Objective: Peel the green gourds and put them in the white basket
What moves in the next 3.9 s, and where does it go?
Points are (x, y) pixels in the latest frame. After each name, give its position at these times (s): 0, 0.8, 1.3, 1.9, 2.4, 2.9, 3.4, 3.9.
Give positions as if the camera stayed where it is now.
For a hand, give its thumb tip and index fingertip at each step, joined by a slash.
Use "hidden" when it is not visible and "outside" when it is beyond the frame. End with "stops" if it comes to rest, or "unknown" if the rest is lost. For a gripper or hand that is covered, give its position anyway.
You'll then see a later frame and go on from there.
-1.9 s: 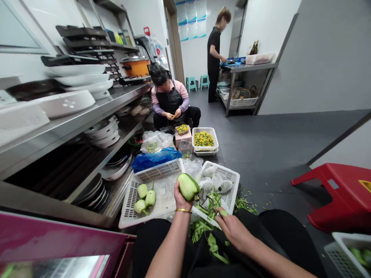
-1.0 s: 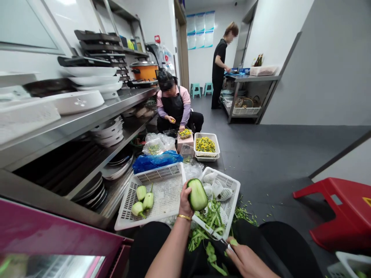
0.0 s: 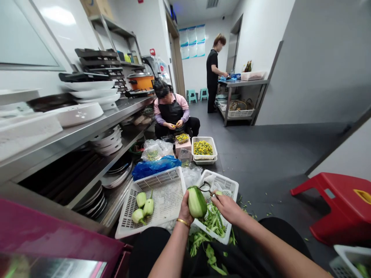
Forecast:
green gourd: (197, 202) (196, 202) (193, 198) (192, 196) (191, 196) (189, 195) (188, 195) (193, 197)
metal vegetable peeler: (209, 191) (206, 191) (219, 211) (213, 205) (217, 213) (222, 246) (211, 229) (203, 192)
left hand: (188, 191)/(197, 193) (189, 190)/(194, 191) (184, 186)/(192, 189) (184, 186)/(188, 187) (183, 185)/(189, 187) (178, 185)/(187, 185) (183, 188)/(186, 186) (188, 190)/(190, 187)
right hand: (214, 198)/(211, 200) (210, 199)/(210, 202) (220, 218)/(220, 223) (215, 215)/(213, 213) (218, 217)/(215, 216) (226, 247)/(226, 252) (214, 232)/(212, 231) (206, 204)/(205, 206)

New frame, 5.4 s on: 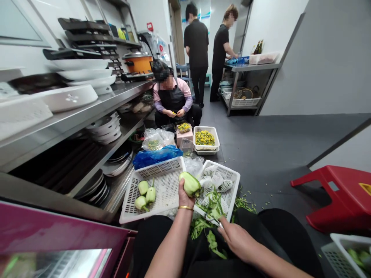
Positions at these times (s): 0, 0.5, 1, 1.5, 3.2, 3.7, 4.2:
green gourd: (190, 184) (197, 189) (193, 183) (195, 186) (197, 186) stops
metal vegetable peeler: (218, 222) (210, 178) (226, 216) (218, 212) (221, 213) (206, 184) (214, 187)
left hand: (183, 178)/(186, 176) (192, 183)/(198, 180) (187, 180)/(193, 174) (190, 181)/(190, 174) (187, 177)/(193, 176) (191, 179)/(195, 179) (192, 177)/(195, 178)
right hand: (219, 222)/(217, 222) (212, 184)/(212, 188) (227, 222)/(227, 227) (218, 218)/(216, 218) (224, 218)/(223, 217) (211, 195)/(210, 193) (220, 199)/(218, 198)

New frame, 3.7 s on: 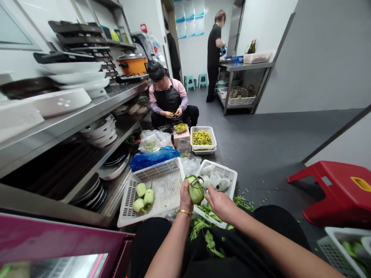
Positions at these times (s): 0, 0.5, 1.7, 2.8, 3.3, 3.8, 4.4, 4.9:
green gourd: (195, 190) (194, 188) (195, 190) (194, 187) (189, 185) (187, 186) (189, 186) (194, 192)
metal vegetable peeler: (202, 185) (210, 187) (201, 177) (223, 205) (225, 228) (211, 215) (204, 193) (203, 179)
left hand: (187, 180)/(191, 180) (188, 179)/(192, 179) (189, 182)/(193, 178) (186, 179)/(192, 179) (181, 177)/(186, 176) (180, 178)/(183, 177) (183, 179)/(183, 177) (188, 184)/(193, 180)
right hand: (207, 196)/(206, 193) (215, 199)/(214, 198) (205, 185)/(203, 184) (226, 211)/(223, 213) (226, 234)/(226, 238) (214, 220)/(210, 215) (208, 207)/(205, 202) (207, 186)/(204, 187)

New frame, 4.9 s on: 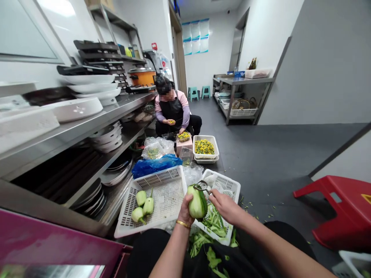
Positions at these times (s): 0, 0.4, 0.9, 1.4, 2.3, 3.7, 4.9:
green gourd: (197, 202) (193, 197) (190, 194) (191, 196) (195, 199) hidden (193, 196)
metal vegetable peeler: (206, 189) (226, 228) (222, 244) (202, 190) (200, 186) (209, 220) (212, 213)
left hand: (191, 194)/(196, 189) (186, 191)/(192, 188) (181, 189)/(186, 187) unknown
right hand: (210, 197)/(207, 198) (229, 235)/(227, 241) (223, 243)/(221, 247) (205, 197)/(204, 196) (203, 194)/(203, 194) (211, 227)/(209, 225) (215, 224)/(212, 220)

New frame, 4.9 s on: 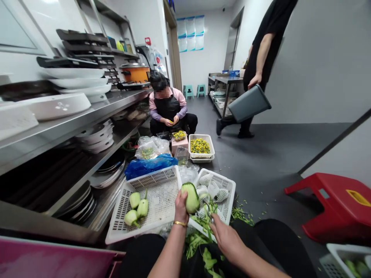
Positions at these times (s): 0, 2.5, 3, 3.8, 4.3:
green gourd: (190, 198) (186, 197) (194, 203) (193, 205) (190, 208)
metal vegetable peeler: (210, 215) (206, 218) (201, 189) (203, 197) (210, 199)
left hand: (186, 190)/(186, 188) (180, 191)/(182, 188) (188, 195)/(190, 189) (189, 200)/(190, 187) (183, 200)/(192, 189)
right hand: (213, 227)/(209, 222) (212, 232)/(208, 222) (204, 196)/(202, 197) (207, 209)/(202, 204) (215, 209)/(212, 210)

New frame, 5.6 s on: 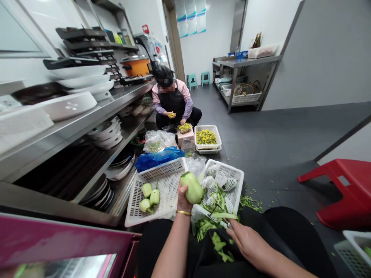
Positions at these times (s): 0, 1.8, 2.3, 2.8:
green gourd: (192, 188) hidden (161, 188) (161, 188)
metal vegetable peeler: (225, 225) (231, 174) (235, 181) (231, 178)
right hand: (228, 228)/(223, 225) (237, 181)/(236, 180) (238, 183)/(236, 185) (234, 181)/(231, 183)

